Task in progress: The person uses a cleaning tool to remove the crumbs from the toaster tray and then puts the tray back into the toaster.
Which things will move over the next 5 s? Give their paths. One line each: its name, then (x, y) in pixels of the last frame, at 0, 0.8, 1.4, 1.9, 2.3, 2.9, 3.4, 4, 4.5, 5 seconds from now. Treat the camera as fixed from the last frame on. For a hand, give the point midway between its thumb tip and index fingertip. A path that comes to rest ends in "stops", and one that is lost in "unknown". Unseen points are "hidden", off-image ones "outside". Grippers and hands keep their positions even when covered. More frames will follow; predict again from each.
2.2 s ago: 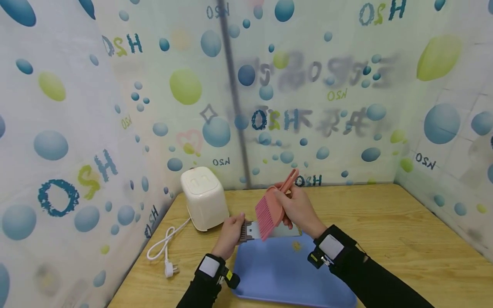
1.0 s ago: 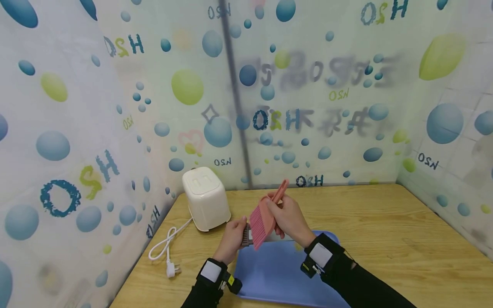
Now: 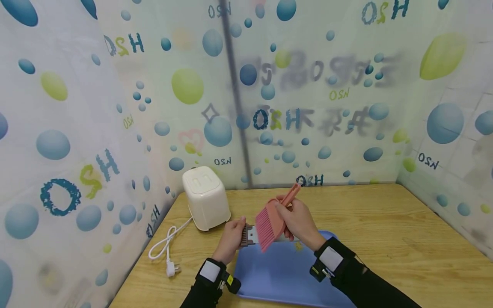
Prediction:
pink hand brush: (272, 221) (280, 219) (283, 219) (291, 218) (295, 218) (299, 218) (303, 219) (307, 219) (311, 219) (311, 212)
right hand: (280, 201) (287, 200) (292, 200) (299, 199) (303, 198) (307, 199) (312, 199) (318, 199) (322, 199) (318, 192)

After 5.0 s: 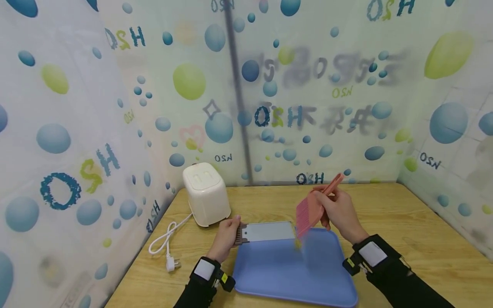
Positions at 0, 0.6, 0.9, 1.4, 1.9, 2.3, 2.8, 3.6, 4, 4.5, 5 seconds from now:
pink hand brush: (312, 210) (278, 207) (266, 211) (259, 218) (263, 219) (265, 219) (270, 219) (275, 219) (277, 219) (283, 219) (286, 219)
right hand: (319, 190) (282, 190) (270, 196) (262, 202) (268, 203) (270, 203) (276, 203) (281, 203) (283, 204) (288, 203) (292, 203)

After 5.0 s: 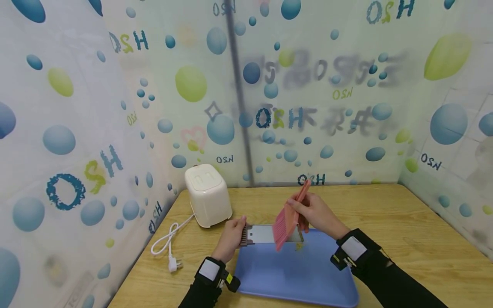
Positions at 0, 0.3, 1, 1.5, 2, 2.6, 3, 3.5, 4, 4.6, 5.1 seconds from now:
pink hand brush: (287, 219) (290, 219) (294, 218) (296, 219) (297, 217) (299, 216) (299, 215) (301, 216) (302, 217) (303, 217) (309, 216)
right hand: (293, 203) (296, 204) (301, 205) (303, 204) (305, 202) (306, 202) (307, 202) (310, 203) (310, 204) (312, 205) (316, 202)

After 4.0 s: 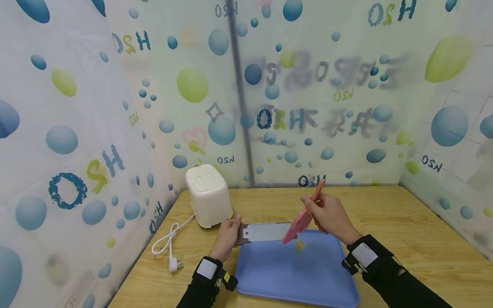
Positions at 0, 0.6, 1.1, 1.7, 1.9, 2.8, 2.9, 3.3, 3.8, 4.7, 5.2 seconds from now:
pink hand brush: (303, 218) (304, 218) (309, 217) (299, 207) (289, 208) (262, 218) (261, 218) (263, 220) (264, 221) (270, 222) (272, 222)
right hand: (311, 205) (312, 206) (317, 203) (305, 191) (294, 190) (266, 201) (266, 202) (268, 204) (269, 206) (276, 208) (278, 208)

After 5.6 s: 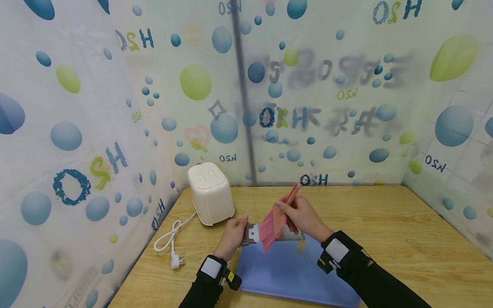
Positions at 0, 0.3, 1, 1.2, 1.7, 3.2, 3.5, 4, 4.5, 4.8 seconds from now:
pink hand brush: (275, 221) (277, 220) (279, 220) (280, 220) (282, 220) (289, 219) (290, 218) (293, 218) (296, 217) (297, 216)
right hand: (282, 207) (284, 206) (286, 206) (287, 205) (288, 205) (297, 203) (297, 203) (300, 201) (303, 201) (305, 200)

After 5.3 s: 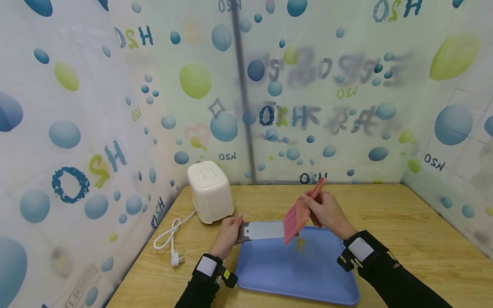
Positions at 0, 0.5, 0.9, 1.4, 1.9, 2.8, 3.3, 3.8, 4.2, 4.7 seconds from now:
pink hand brush: (298, 215) (300, 215) (301, 213) (301, 214) (301, 215) (305, 212) (298, 202) (273, 208) (265, 214) (266, 217)
right hand: (307, 198) (309, 199) (310, 199) (311, 200) (313, 200) (315, 199) (307, 188) (280, 189) (271, 195) (272, 199)

